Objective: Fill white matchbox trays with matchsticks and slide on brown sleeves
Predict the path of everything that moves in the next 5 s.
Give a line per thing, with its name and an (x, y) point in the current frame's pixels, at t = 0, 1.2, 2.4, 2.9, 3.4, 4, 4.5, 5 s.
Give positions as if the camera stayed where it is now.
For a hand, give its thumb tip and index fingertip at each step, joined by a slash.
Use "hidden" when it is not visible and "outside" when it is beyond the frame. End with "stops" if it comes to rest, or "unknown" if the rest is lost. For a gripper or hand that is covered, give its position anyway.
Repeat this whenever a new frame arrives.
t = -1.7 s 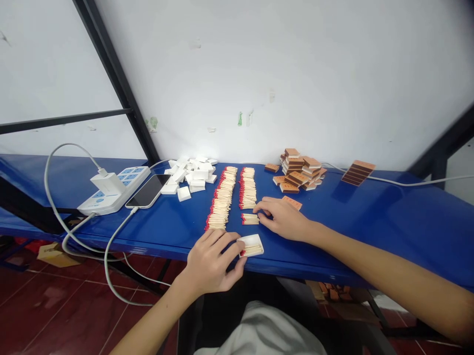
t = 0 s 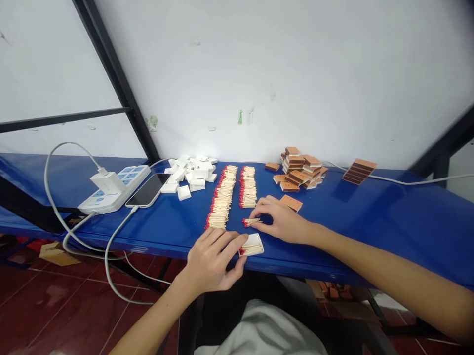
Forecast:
bunch of red-tipped matchsticks: (251, 221) (253, 220) (254, 222) (255, 224) (255, 222) (253, 220) (249, 242) (249, 243)
right hand: (251, 224)/(251, 224) (253, 224)/(246, 219) (255, 223)/(250, 226) (257, 224)/(251, 226) (257, 223)/(252, 227) (255, 219)/(252, 223) (252, 240)/(248, 245) (250, 244)/(246, 247)

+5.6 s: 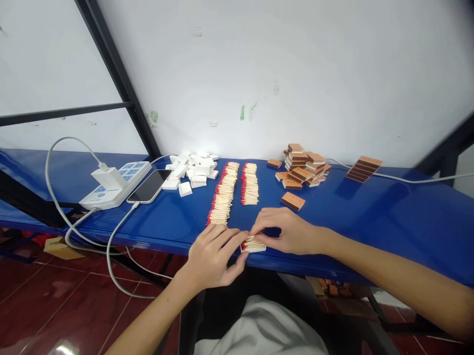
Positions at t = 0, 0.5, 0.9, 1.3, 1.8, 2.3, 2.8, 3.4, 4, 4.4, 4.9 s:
right hand: (258, 237)/(253, 241) (256, 232)/(252, 235) (257, 234)/(251, 234) (266, 230)/(268, 230) (268, 233)/(268, 232) (260, 225)/(261, 228) (259, 215)/(260, 217) (258, 211)/(249, 209) (259, 215)/(251, 216) stops

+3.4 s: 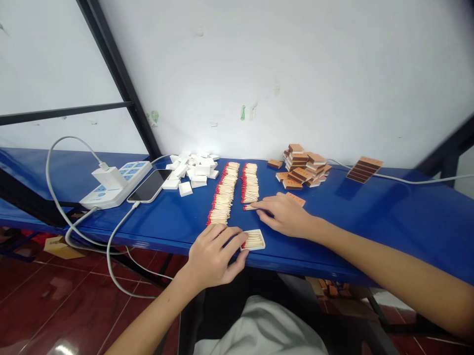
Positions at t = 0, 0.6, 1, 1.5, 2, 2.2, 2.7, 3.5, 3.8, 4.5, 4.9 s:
small bunch of red-tipped matchsticks: (251, 207) (251, 210) (252, 212) (252, 212) (252, 213) (252, 213) (252, 212) (252, 214) (253, 217) (255, 220) (254, 233)
left hand: (243, 249)/(248, 238) (243, 248)/(248, 239) (243, 249)/(248, 239) (243, 249)/(248, 239) (243, 248)/(248, 239) (243, 249)/(248, 239) (243, 249)/(248, 239) (243, 249)/(248, 239) (243, 249)/(251, 230) (243, 249)/(250, 230) (242, 246)/(248, 226)
right hand: (258, 211)/(249, 209) (259, 215)/(251, 216) (257, 217)/(252, 219) (258, 215)/(254, 218) (258, 213)/(253, 212) (258, 213)/(251, 207) (258, 213)/(252, 208) (258, 215)/(255, 217) (258, 217)/(255, 220) (260, 219)/(262, 222) (260, 233)/(261, 235)

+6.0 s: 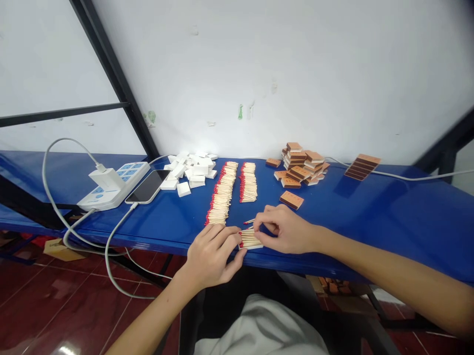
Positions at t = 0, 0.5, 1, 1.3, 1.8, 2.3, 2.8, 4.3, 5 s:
brown matchbox sleeve: (292, 200) (292, 200) (292, 200) (292, 200) (292, 200) (292, 200) (292, 200) (269, 230) (257, 237)
single red-tipped matchstick: (250, 221) (250, 224) (254, 223) (253, 221) (253, 222) (254, 222) (250, 232) hidden hidden
left hand: (241, 247)/(242, 244) (242, 247)/(243, 242) (242, 249)/(245, 238) stops
right hand: (257, 234)/(258, 237) (259, 223)/(255, 228) (259, 222)/(262, 226) (260, 221)/(262, 223) (255, 232)/(257, 234) (261, 221)/(264, 224) (254, 232)/(257, 235) (268, 240)/(267, 230) (258, 249)/(259, 238)

